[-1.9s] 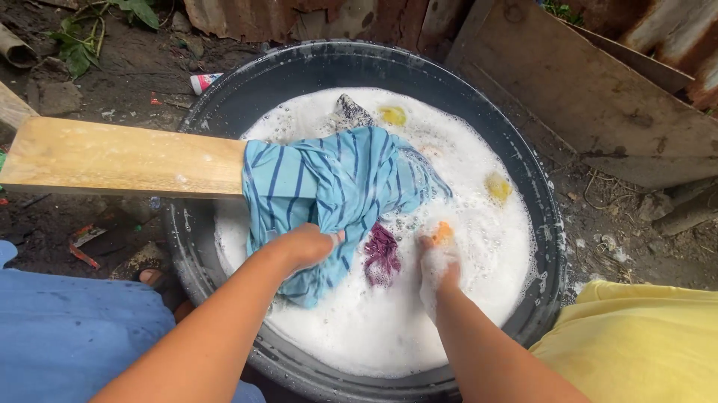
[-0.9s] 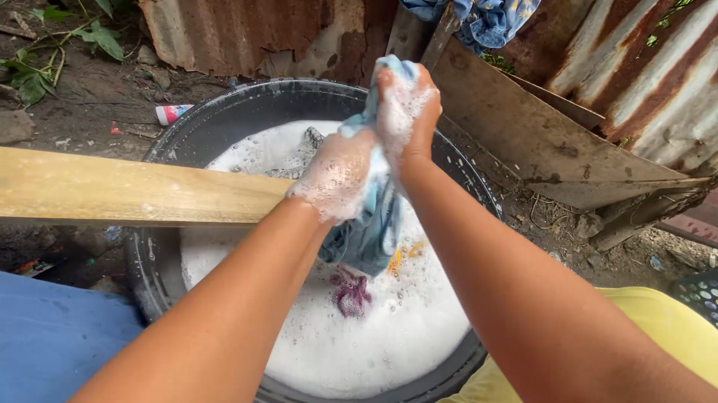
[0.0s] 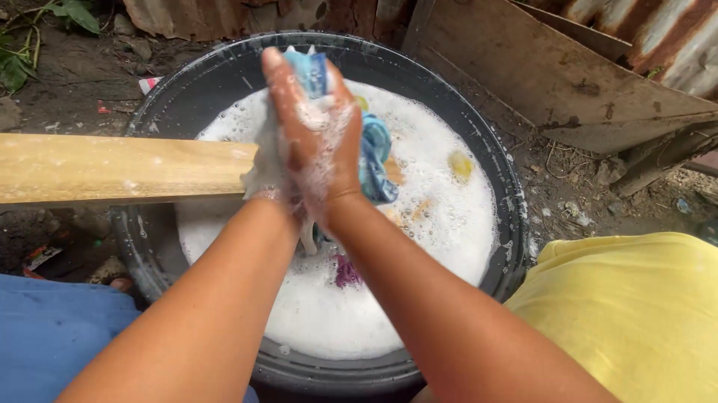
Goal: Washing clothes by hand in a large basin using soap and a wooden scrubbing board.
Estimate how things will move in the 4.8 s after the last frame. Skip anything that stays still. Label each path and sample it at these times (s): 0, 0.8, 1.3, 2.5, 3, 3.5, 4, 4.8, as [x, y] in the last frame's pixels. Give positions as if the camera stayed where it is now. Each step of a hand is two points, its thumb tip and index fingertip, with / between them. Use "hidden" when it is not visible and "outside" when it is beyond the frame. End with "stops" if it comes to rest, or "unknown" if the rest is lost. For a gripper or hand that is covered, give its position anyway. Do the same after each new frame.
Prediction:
light blue striped garment: [365, 151] [285, 113] [367, 216] [289, 117] [295, 151] [278, 114] [336, 139] [272, 78]
left hand: [300, 87]/[334, 106] outside [353, 123]/[367, 137] [296, 119]/[319, 134] [145, 70]/[242, 85] outside/[221, 4] [304, 53]/[310, 83] outside
right hand: [280, 67]/[279, 82] [338, 160]/[343, 135] [359, 66]/[359, 87] [258, 81]/[261, 65] [415, 99]/[425, 103] [336, 106]/[329, 90] [390, 21]/[369, 41] [341, 142]/[342, 142]

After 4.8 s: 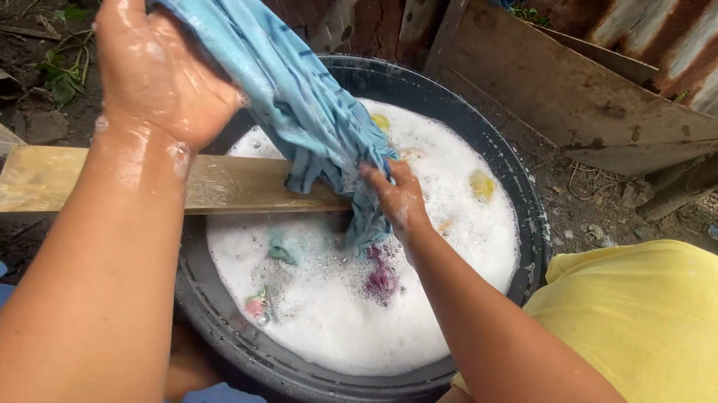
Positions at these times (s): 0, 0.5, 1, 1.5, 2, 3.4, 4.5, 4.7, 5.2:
light blue striped garment: [303, 106] [348, 151] [307, 119] [343, 146] [334, 281] [246, 221] [285, 199] [329, 183] [382, 160]
left hand: outside/[268, 2] [350, 65]/[355, 95] outside/[275, 17] [336, 166]/[354, 176] [291, 187]/[305, 221] [244, 163]/[241, 161] unknown
right hand: [363, 165]/[363, 164] [378, 43]/[385, 48] [352, 176]/[351, 153] [309, 81]/[327, 95] [430, 223]/[429, 224] [351, 260]/[361, 253] [342, 187]/[340, 183] [337, 67]/[333, 99] outside

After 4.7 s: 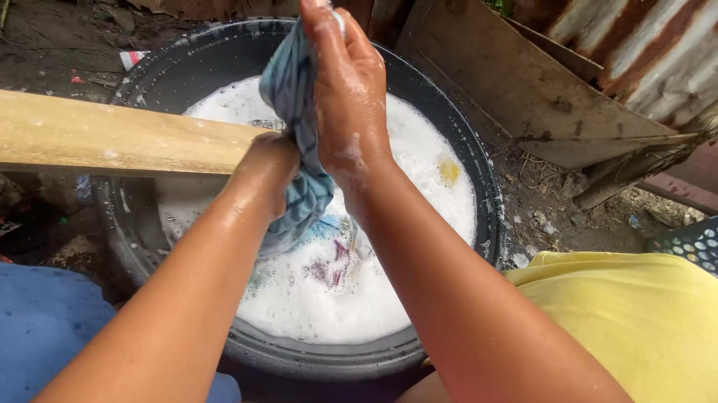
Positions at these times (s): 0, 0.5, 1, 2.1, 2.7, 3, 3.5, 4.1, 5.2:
light blue striped garment: [301, 146] [357, 124] [277, 143] [312, 180] [307, 154] [333, 169] [280, 104] [325, 142] [296, 169]
left hand: [302, 122]/[299, 142] [363, 209]/[348, 193] [275, 13]/[301, 38] [214, 73]/[296, 109] [337, 140]/[329, 138] [311, 56]/[344, 80] outside [305, 37]/[322, 47] [234, 100]/[218, 115]
right hand: [318, 13]/[311, 51] outside [357, 120]/[360, 119] [402, 93]/[405, 117] [293, 54]/[303, 72] [391, 42]/[395, 65] [346, 160]/[357, 149] [424, 65]/[409, 79] unknown

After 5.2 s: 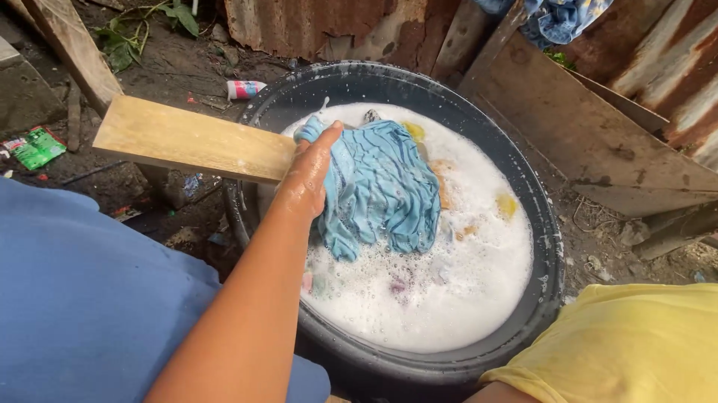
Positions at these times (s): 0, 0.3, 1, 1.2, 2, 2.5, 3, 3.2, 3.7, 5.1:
light blue striped garment: [376, 188] [375, 187] [369, 189] [365, 188] [363, 190] [361, 192] [361, 190] [365, 189] [364, 188] [358, 187]
orange scrub brush: hidden hidden hidden hidden hidden [426, 270] [526, 123] [487, 138] [389, 254] [412, 195]
small grey-white cloth: hidden hidden hidden hidden hidden [465, 273] [530, 178] [486, 197] [431, 272] [431, 272]
left hand: [340, 126]/[314, 137] [341, 152]/[304, 166] [319, 150]/[305, 161] [305, 146]/[297, 151] [313, 172]/[289, 179] [312, 173]/[284, 177] [314, 173]/[290, 177] [316, 173]/[292, 180] [315, 174]/[290, 180] [314, 173]/[296, 185]

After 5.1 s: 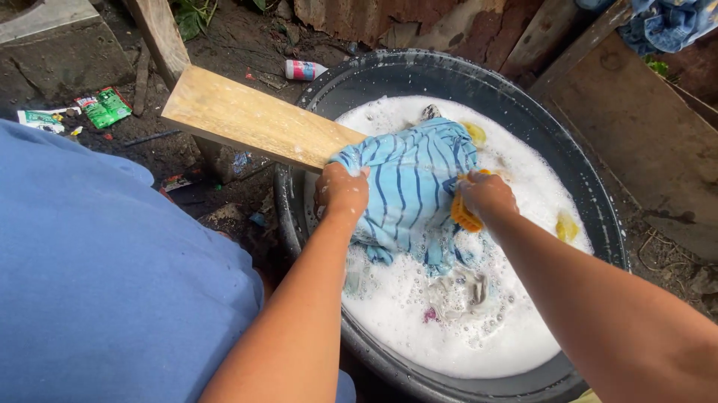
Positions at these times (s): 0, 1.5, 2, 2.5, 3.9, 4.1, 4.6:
light blue striped garment: [409, 190] [408, 194] [418, 178] [415, 185] [413, 191] stops
orange scrub brush: [467, 207] [461, 201] [412, 220] [439, 211] [414, 192] [468, 196] [454, 191]
right hand: [453, 178]/[465, 168] [451, 176]/[465, 166] [416, 209]/[426, 188] [427, 199]/[438, 185] [421, 177]/[430, 161] [452, 163]/[462, 154] [448, 172]/[459, 158]

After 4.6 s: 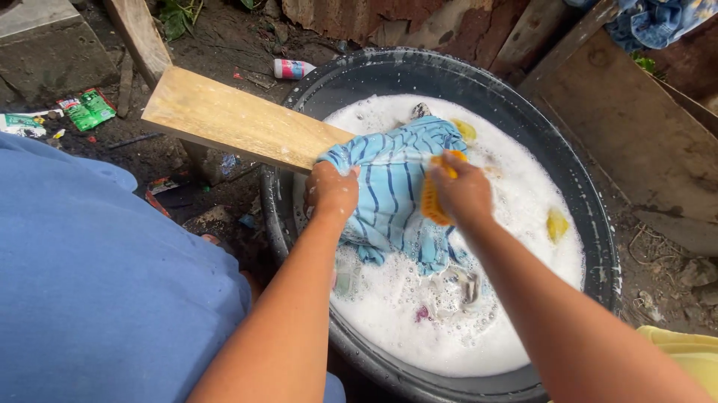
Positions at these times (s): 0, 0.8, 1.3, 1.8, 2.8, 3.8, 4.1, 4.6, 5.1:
light blue striped garment: [395, 190] [460, 229] [441, 257] [434, 273] [471, 286] [449, 276] [490, 284] [441, 270] [457, 257]
orange scrub brush: [440, 188] [530, 284] [530, 284] [530, 284] [530, 284] [530, 284] [530, 284] [530, 284] hidden
left hand: [359, 170]/[337, 180] [445, 164]/[438, 191] [485, 195]/[494, 204] [485, 184]/[472, 193] [515, 215]/[517, 226] [485, 201]/[443, 212] [489, 198]/[492, 209] [401, 162]/[458, 186] [449, 183]/[413, 188]
right hand: [432, 170]/[443, 156] [456, 207]/[459, 190] [485, 158]/[481, 165] [522, 192]/[505, 198] [526, 173]/[527, 173] [477, 189]/[472, 201] [561, 147]/[570, 173] [578, 191]/[599, 198] [564, 197]/[522, 180]

